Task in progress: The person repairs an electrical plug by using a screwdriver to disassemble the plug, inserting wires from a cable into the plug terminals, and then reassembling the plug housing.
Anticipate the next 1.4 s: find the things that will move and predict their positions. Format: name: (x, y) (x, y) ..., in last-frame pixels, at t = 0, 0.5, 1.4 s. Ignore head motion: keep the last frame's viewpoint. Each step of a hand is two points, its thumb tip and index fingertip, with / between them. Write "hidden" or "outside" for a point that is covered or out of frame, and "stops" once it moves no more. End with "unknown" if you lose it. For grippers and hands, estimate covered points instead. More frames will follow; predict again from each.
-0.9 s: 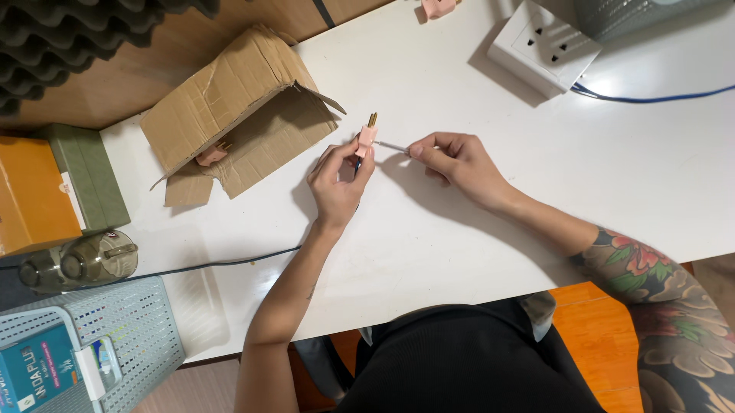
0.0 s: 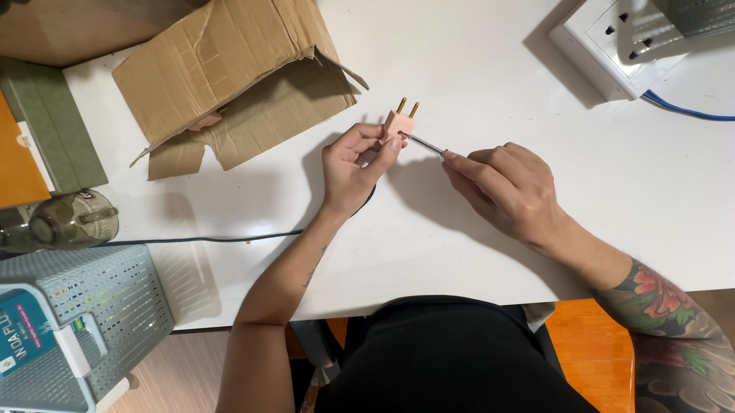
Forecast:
pink two-pin electrical plug: (397, 125) (399, 127) (400, 161)
left hand: (402, 142)/(396, 137) (400, 140)/(392, 137) (393, 167)/(388, 161)
right hand: (455, 161)/(449, 160) (452, 169)/(452, 162) (446, 173)/(458, 169)

